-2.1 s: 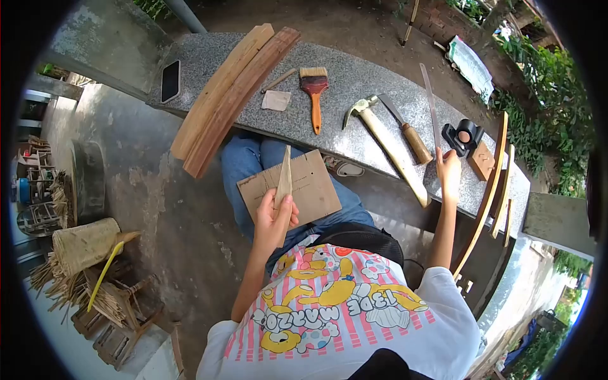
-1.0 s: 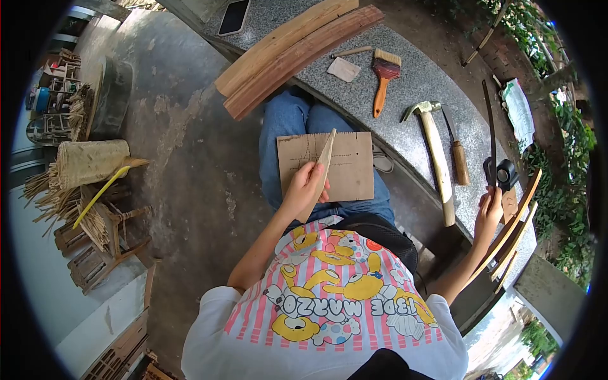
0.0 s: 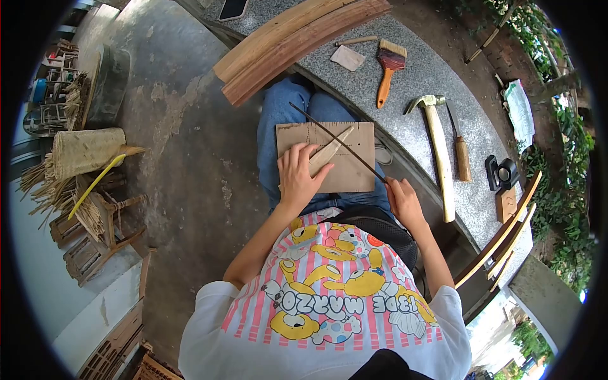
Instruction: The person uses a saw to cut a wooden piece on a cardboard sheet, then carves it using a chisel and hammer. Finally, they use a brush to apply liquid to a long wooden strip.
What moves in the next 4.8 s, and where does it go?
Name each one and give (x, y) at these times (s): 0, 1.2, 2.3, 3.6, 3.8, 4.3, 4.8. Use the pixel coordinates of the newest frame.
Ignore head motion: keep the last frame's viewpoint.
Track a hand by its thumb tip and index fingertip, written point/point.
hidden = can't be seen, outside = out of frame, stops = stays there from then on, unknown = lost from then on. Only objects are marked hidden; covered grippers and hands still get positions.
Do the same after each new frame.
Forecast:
pointed wooden piece: (326, 153) (333, 151) (344, 139) (348, 135) stops
left hand: (329, 164)/(316, 147) (328, 168)/(316, 157) (340, 162)/(328, 144) (340, 156)/(330, 139) stops
right hand: (387, 186)/(387, 179) (375, 183)/(378, 182) (383, 183)/(370, 160) (380, 186)/(367, 162) (383, 192)/(371, 169) (379, 188)/(367, 165) (381, 187)/(368, 163)

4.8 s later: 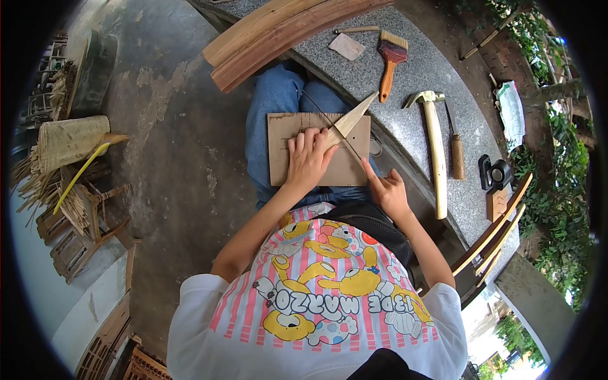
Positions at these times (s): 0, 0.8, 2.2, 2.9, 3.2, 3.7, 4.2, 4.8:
metal hacksaw blade: (337, 130) (344, 137) (325, 122) (340, 134) (335, 130) (338, 134) stops
right hand: (375, 182)/(364, 157) (380, 186)/(370, 163) (364, 165)/(352, 139) (376, 186)/(366, 162) (374, 177)/(361, 152) stops

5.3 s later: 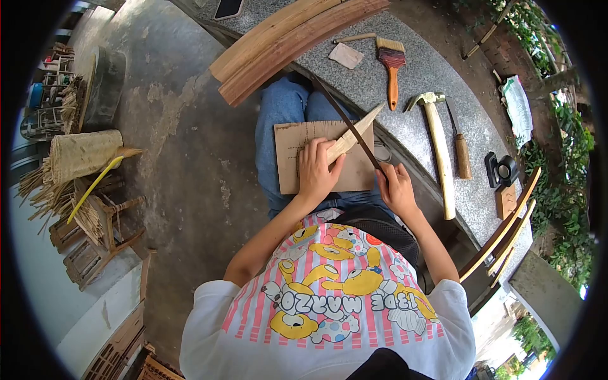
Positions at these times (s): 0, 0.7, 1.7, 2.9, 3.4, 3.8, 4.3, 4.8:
metal hacksaw blade: (351, 125) (346, 136) (345, 138) (386, 108) (439, 90) (461, 99) (434, 52) (426, 57)
pointed wooden piece: (349, 138) (348, 134) (348, 141) (360, 140) (382, 173) stops
small sandpaper piece: (346, 55) (346, 55) (346, 55) (346, 55) (351, 56) (352, 64) (362, 105) (382, 131)
left hand: (342, 155)/(333, 142) (339, 150)/(336, 143) (338, 158)/(344, 147) (333, 150)/(326, 146) (348, 59)/(333, 46) (355, 67)/(345, 58) (366, 110)/(373, 91) (374, 120)/(396, 120)
right hand: (377, 173)/(378, 160) (381, 180)/(382, 173) (380, 177)/(379, 171) (409, 158)/(392, 161) (428, 154)/(412, 148) (435, 154)/(423, 142) (410, 105)/(400, 91) (403, 112)/(395, 98)

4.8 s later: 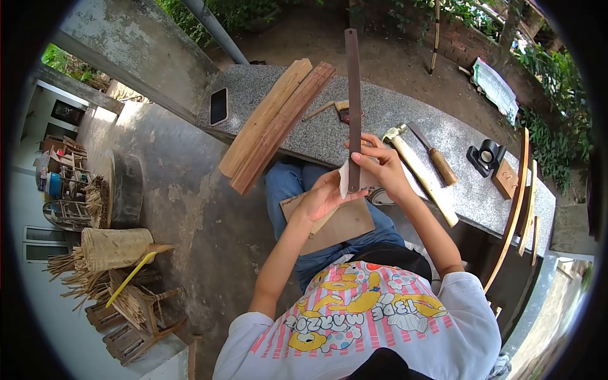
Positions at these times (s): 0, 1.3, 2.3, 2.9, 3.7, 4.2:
metal hacksaw blade: (354, 109) (393, 147) (371, 121) (340, 190) (332, 188) (329, 184)
pointed wooden piece: (323, 220) (323, 220) (323, 220) (316, 201) (314, 185) (316, 179)
left hand: (339, 173)/(357, 166) (346, 181)/(342, 174) (356, 190)/(348, 177) (332, 219)/(319, 204) (332, 201)/(326, 195) (331, 197)/(327, 192)
right hand: (354, 159)/(347, 150) (355, 180)/(357, 173) (348, 176)/(342, 188) (373, 215)/(382, 217) (369, 215)/(372, 212) (366, 210)/(372, 210)

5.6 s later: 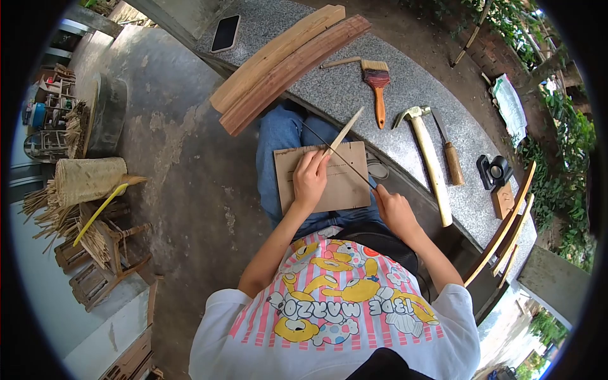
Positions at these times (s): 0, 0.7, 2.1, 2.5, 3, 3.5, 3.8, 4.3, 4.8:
metal hacksaw blade: (342, 159) (338, 155) (364, 120) (359, 112) (392, 113) (368, 119) (364, 119) (361, 113) (360, 111)
pointed wooden piece: (340, 137) (337, 136) (357, 114) (346, 110) (360, 119) (364, 117) stops
left hand: (327, 158)/(325, 153) (325, 156)/(321, 152) (349, 130)/(345, 111) (345, 128)/(335, 112) (360, 134)/(353, 116) (358, 131)/(354, 114) stops
right hand: (374, 196)/(379, 194) (369, 192)/(373, 189) (386, 163)/(390, 169) (380, 156)/(384, 162) (407, 164)/(409, 177) (386, 160)/(389, 166) (384, 160)/(387, 167) (379, 156)/(383, 161) (381, 154)/(385, 161)

